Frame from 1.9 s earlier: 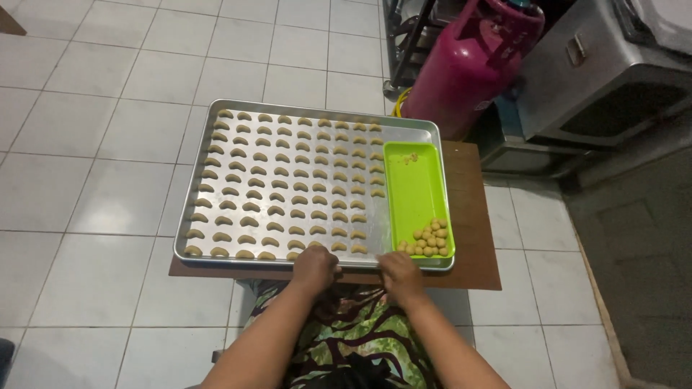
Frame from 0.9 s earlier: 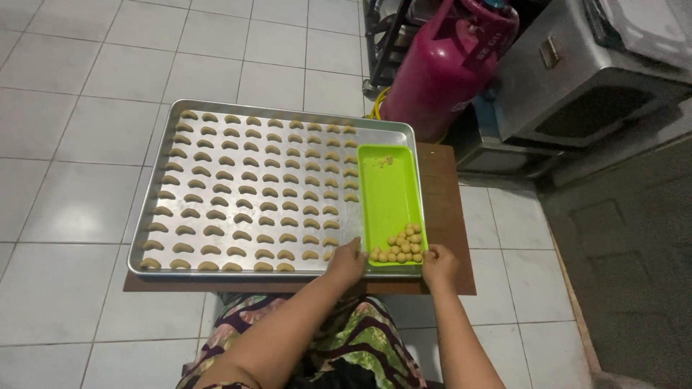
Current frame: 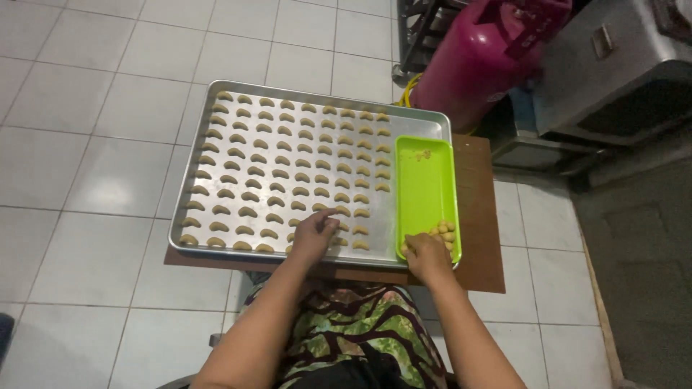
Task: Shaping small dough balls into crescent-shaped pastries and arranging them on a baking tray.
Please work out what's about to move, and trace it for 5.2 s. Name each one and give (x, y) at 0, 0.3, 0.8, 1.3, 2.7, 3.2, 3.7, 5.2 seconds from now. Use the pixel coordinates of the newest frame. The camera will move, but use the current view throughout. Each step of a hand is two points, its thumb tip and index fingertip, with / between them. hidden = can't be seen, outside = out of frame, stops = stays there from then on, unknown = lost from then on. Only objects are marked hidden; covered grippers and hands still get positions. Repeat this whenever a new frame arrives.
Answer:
small dough piece: hidden hidden hidden hidden (377, 230) (369, 226) (362, 222) (340, 234)
left hand: (336, 225)/(337, 213) (312, 239)/(311, 227) (319, 255)/(316, 259) (313, 255)/(314, 254) (358, 184)/(407, 199) (330, 188)/(372, 173) (330, 181)/(383, 191) (321, 193)/(365, 204)
right hand: (408, 253)/(406, 241) (395, 249)/(395, 242) (365, 263)/(370, 269) (369, 266)/(371, 264) (385, 220)/(393, 195) (364, 203)/(396, 166) (381, 209)/(403, 167) (352, 272)/(346, 262)

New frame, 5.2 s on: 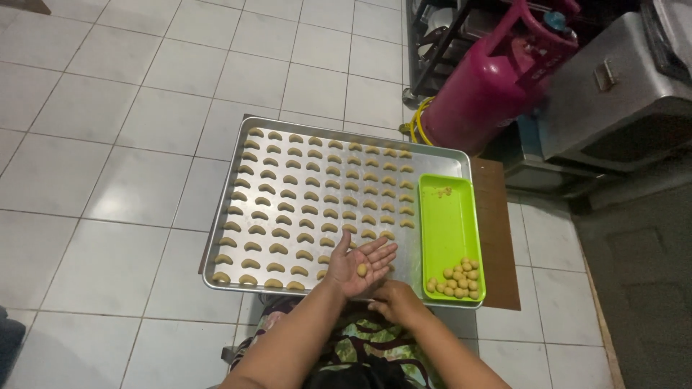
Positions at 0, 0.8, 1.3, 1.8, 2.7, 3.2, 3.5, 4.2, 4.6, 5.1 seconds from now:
left hand: (344, 229)/(387, 240) (373, 218)/(406, 211) (384, 218)/(427, 235) (379, 226)/(419, 226) (382, 264)/(410, 216) (377, 222)/(422, 232) (372, 225)/(423, 230) (375, 229)/(426, 235) (379, 227)/(417, 232) (376, 225)/(422, 224)
right hand: (374, 309)/(368, 298) (398, 245)/(424, 210) (408, 235)/(440, 210) (403, 247)/(437, 217) (397, 252)/(428, 219) (402, 248)/(429, 220) (399, 264)/(419, 226) (390, 260)/(424, 226) (408, 240)/(441, 214) (406, 243)/(435, 212)

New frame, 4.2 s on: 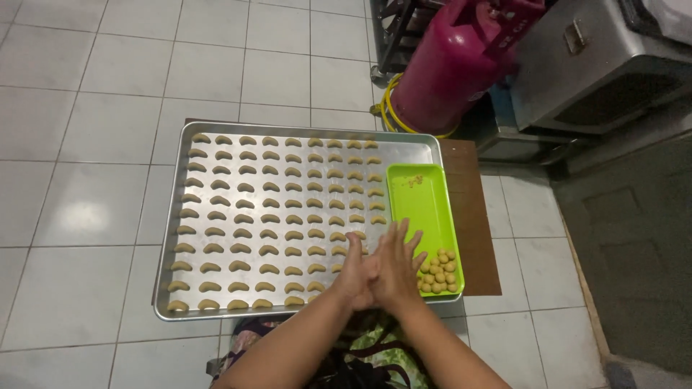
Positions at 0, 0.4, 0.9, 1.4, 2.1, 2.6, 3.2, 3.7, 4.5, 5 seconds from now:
small dough piece: hidden hidden hidden (377, 267) (383, 250) (387, 239) (373, 231) stops
small dough piece: hidden hidden hidden hidden hidden hidden hidden hidden (438, 255) (397, 260)
left hand: (341, 234)/(397, 233) (345, 231)/(388, 229) (341, 230)/(390, 223) (342, 226)/(389, 232) (388, 239)/(390, 227) (334, 210)/(346, 208) (323, 207)/(336, 204) (325, 213)/(337, 210) (331, 216)/(347, 211) (346, 222)/(377, 224)
right hand: (360, 265)/(394, 224) (378, 241)/(411, 210) (376, 245)/(404, 208) (394, 246)/(403, 205) (378, 281)/(375, 274) (387, 244)/(390, 237) (375, 237)/(377, 229) (426, 245)/(427, 238) (436, 260)/(445, 254) (394, 267)/(398, 253)

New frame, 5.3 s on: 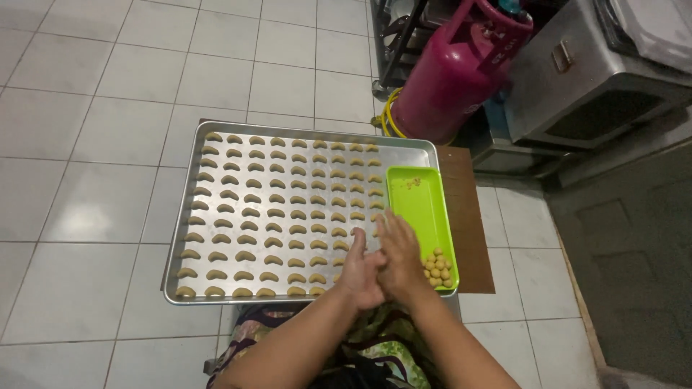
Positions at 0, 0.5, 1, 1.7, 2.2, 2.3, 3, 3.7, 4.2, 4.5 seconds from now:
small dough piece: hidden hidden hidden hidden hidden hidden hidden (375, 272) (377, 293) (377, 290)
left hand: (352, 228)/(401, 245) (349, 234)/(405, 240) (363, 239)/(393, 224) (349, 298)/(390, 232) (350, 235)/(395, 232) (355, 234)/(407, 234) (350, 235)/(406, 221) (334, 235)/(386, 230) (379, 253)/(385, 234) (378, 254)/(384, 239)
right hand: (378, 251)/(377, 220) (363, 270)/(384, 227) (363, 283)/(397, 228) (371, 265)/(400, 223) (380, 253)/(396, 223) (374, 251)/(408, 217) (366, 269)/(402, 226) (418, 262)/(402, 222) (380, 304)/(376, 285) (374, 300)/(372, 280)

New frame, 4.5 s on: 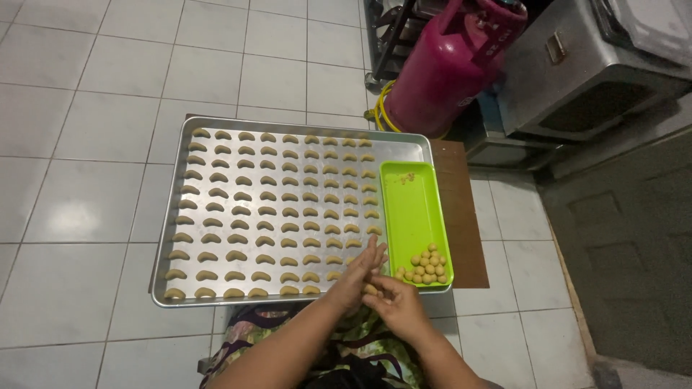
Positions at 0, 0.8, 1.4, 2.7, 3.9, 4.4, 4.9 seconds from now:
small dough piece: (370, 289) (383, 251) (371, 246) hidden (374, 244) stops
left hand: (371, 253)/(377, 237) (329, 224)/(333, 218) (332, 226)/(332, 225) (330, 229)/(328, 226) (350, 231)/(353, 229) (349, 223)/(388, 222) (330, 234)/(383, 230)
right hand: (368, 298)/(366, 278) (384, 257)/(385, 248) (375, 251)/(375, 246) (364, 235)/(368, 240) (394, 260)/(397, 248) (350, 279)/(365, 216) (355, 257)/(379, 220)

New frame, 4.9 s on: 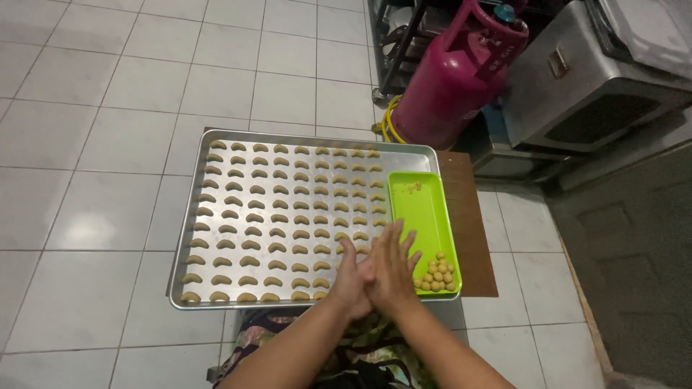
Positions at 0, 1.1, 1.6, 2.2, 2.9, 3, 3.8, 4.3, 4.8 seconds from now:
left hand: (339, 240)/(391, 236) (346, 239)/(396, 232) (336, 235)/(398, 229) (353, 293)/(378, 235) (344, 245)/(388, 236) (340, 245)/(403, 247) (353, 244)/(413, 259) (346, 241)/(391, 236) (345, 242)/(390, 243)
right hand: (365, 262)/(387, 226) (349, 284)/(390, 228) (358, 303)/(384, 242) (364, 271)/(396, 225) (347, 313)/(372, 248) (374, 279)/(383, 238) (373, 261)/(405, 224) (351, 307)/(378, 244) (381, 263)/(404, 226)

